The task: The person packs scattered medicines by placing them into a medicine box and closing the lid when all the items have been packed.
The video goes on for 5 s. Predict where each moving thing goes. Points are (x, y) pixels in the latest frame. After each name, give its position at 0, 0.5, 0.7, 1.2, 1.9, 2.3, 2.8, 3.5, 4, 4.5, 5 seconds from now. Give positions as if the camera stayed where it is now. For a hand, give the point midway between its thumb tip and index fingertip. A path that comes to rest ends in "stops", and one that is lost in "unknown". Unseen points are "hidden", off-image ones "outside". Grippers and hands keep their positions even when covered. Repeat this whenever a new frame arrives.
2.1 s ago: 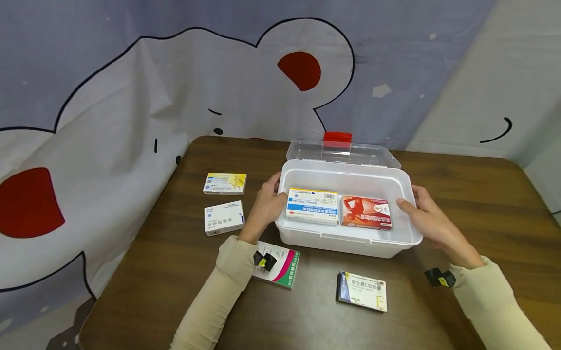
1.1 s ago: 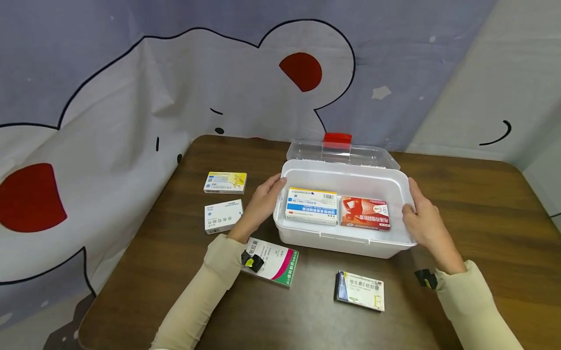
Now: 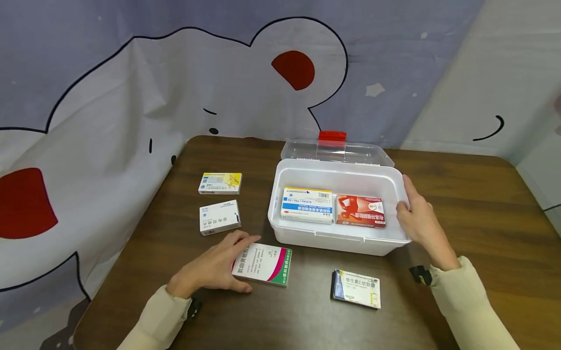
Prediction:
white medicine carton with green and pink stripes: (262, 263) (260, 264) (259, 264) (261, 265) (259, 262) (263, 242) (292, 203) (315, 192) (314, 199) (319, 190) (313, 198)
left hand: (257, 260) (251, 258) (250, 262) (252, 263) (250, 261) (254, 242) (281, 204) (302, 192) (303, 198) (306, 192) (300, 198)

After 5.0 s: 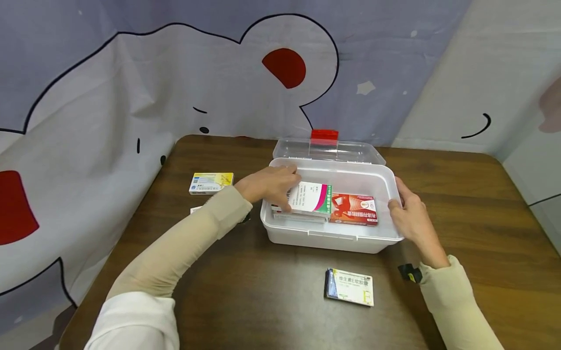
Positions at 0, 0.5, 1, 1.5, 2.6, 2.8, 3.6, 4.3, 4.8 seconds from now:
white and blue vitamin E carton: (349, 287) (349, 287) (349, 287) (349, 287) (353, 288) (354, 288) (343, 268) (330, 236) (326, 211)
left hand: (293, 198) (292, 201) (294, 200) (308, 192) (344, 285) (344, 288) (337, 267) (326, 237) (322, 213)

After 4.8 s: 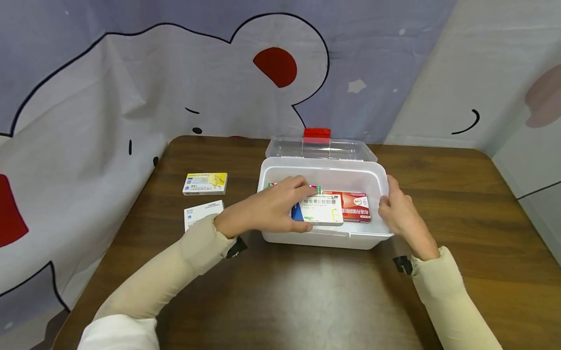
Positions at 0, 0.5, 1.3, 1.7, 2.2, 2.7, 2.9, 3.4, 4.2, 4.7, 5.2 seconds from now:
white and blue vitamin E carton: (318, 209) (334, 202) (343, 201) (349, 213) (355, 222) (359, 224) (357, 226) (357, 226) (352, 225) stops
left hand: (314, 211) (330, 207) (333, 204) (342, 211) (345, 223) (350, 226) (351, 227) (349, 226) (330, 200) (262, 195) (218, 214)

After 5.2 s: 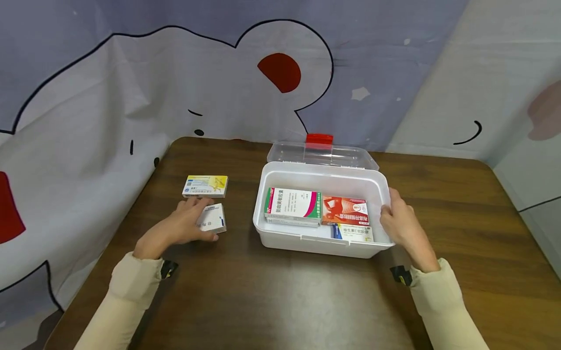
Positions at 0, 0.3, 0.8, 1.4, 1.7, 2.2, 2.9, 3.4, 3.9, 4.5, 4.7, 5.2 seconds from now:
small white medicine carton: (211, 218) (210, 220) (210, 220) (215, 219) (220, 208) (243, 182) (293, 209) (296, 216) (299, 217) (293, 220) stops
left hand: (218, 217) (211, 224) (207, 222) (213, 222) (219, 211) (242, 188) (288, 208) (291, 214) (289, 220) (284, 221) stops

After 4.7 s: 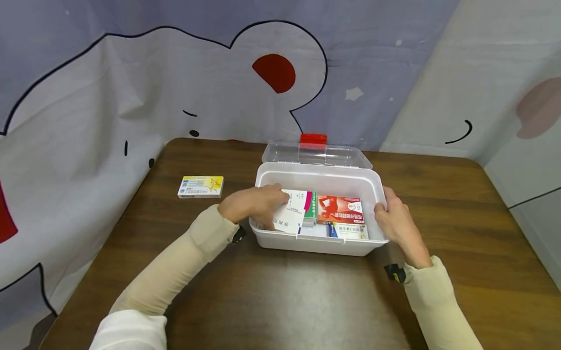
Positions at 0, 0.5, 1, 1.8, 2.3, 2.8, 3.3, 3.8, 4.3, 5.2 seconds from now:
small white medicine carton: (288, 220) (289, 220) (292, 224) (294, 224) (298, 225) (296, 225) (289, 209) (290, 200) (290, 198) (286, 195)
left hand: (279, 219) (276, 222) (281, 223) (281, 219) (284, 219) (284, 224) (286, 203) (294, 196) (286, 202) (284, 201)

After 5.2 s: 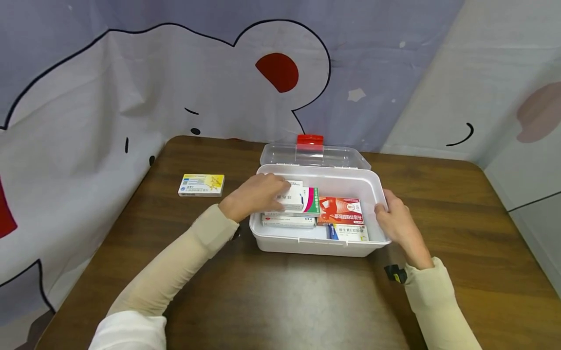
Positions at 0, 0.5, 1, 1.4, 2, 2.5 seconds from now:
yellow and white medicine carton: (202, 184) (202, 184) (207, 184) (210, 190) (212, 196) (241, 166)
left hand: (286, 200) (251, 169) (200, 183) (201, 191) (204, 198) (231, 171)

